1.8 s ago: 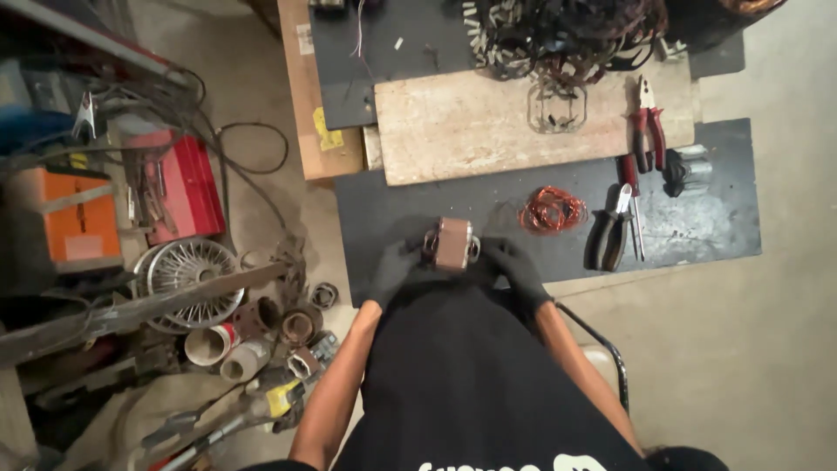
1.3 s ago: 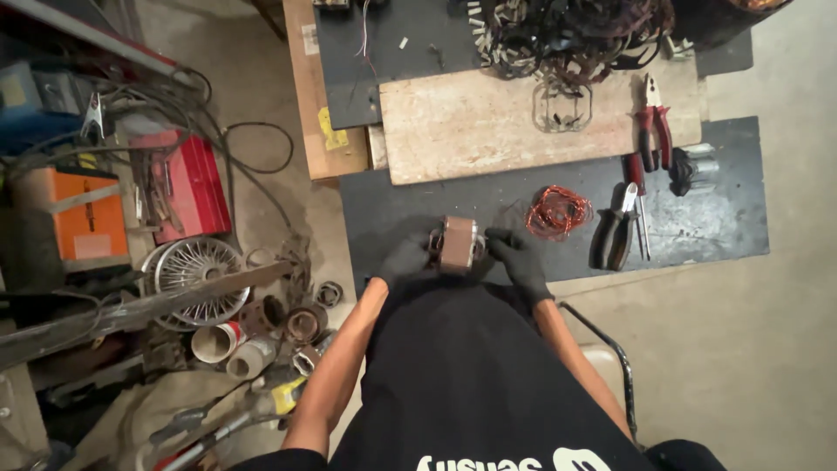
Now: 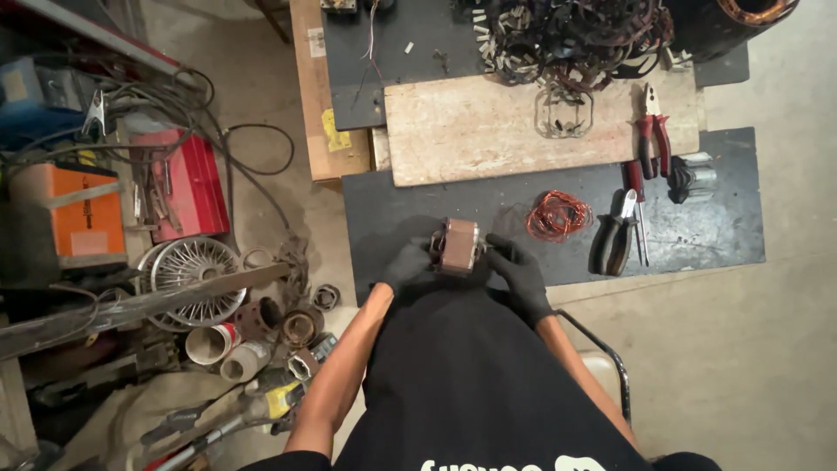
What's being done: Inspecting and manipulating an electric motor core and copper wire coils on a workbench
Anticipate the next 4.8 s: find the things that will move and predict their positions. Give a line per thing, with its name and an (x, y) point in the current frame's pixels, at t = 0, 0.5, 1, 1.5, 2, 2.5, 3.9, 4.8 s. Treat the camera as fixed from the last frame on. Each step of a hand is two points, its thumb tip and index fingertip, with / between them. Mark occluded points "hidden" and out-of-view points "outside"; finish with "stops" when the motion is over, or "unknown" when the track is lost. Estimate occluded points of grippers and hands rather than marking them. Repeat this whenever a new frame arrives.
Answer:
left hand: (436, 246)/(439, 246) (438, 231)/(432, 231) (427, 242)/(420, 247) (439, 251)/(439, 240) (427, 243)/(428, 234) (442, 232)/(436, 235) (439, 250)/(440, 236) (454, 252)/(461, 231)
right hand: (487, 246)/(494, 237) (469, 245)/(471, 238) (467, 247)/(467, 239) (485, 248)/(491, 235) (471, 243)/(473, 234) (462, 252)/(461, 245) (480, 248)/(486, 236) (471, 251)/(485, 251)

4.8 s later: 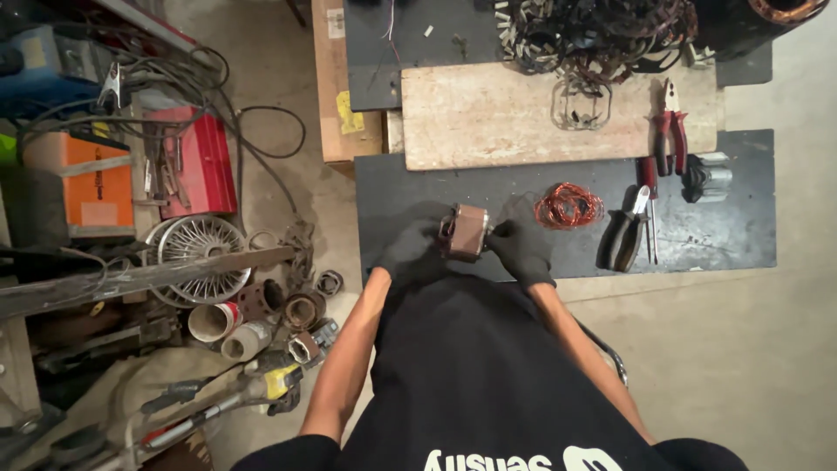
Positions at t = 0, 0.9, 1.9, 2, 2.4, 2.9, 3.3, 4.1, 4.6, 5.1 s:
loose copper wire strand: hidden hidden hidden hidden hidden (504, 224) (504, 224) (507, 238) stops
left hand: (463, 238)/(471, 218) (448, 224)/(452, 226) (439, 234)/(439, 233) (442, 241)/(443, 232) (450, 240)/(457, 235) (448, 244)/(446, 245) (448, 245)/(446, 243) (454, 245)/(453, 240) (442, 233)/(432, 228) (438, 218)/(437, 218)
right hand: (481, 238)/(494, 239) (496, 230)/(496, 219) (502, 236)/(505, 234) (504, 240)/(505, 239) (497, 237)/(502, 229) (506, 230)/(506, 225) (499, 225)/(508, 203) (500, 228)/(497, 212) (512, 228)/(509, 210) (517, 224)/(520, 215)

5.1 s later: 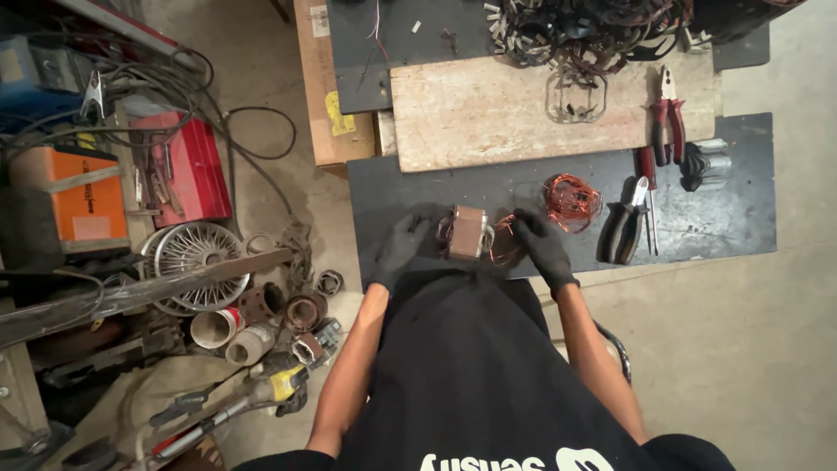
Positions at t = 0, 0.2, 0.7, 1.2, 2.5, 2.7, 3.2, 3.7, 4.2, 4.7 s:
loose copper wire strand: (505, 239) (500, 249) (495, 253) (490, 255) (495, 252) (492, 254) (492, 256) (487, 257) (491, 258) (497, 260)
left hand: (430, 220)/(429, 220) (426, 222)/(424, 224) (432, 218)/(428, 224) (445, 225)/(436, 229) (443, 221)/(445, 228) (445, 235)/(441, 233) (439, 226)/(445, 218) (449, 227)/(439, 226) (442, 241)/(442, 230) (453, 233)/(456, 226)
right hand: (510, 223)/(513, 214) (529, 219)/(535, 213) (501, 233)/(504, 225) (483, 235)/(479, 224) (502, 234)/(501, 223) (499, 233)/(501, 220) (494, 233)/(496, 224) (478, 229)/(477, 226) (494, 236)/(494, 226) (494, 231)/(497, 223)

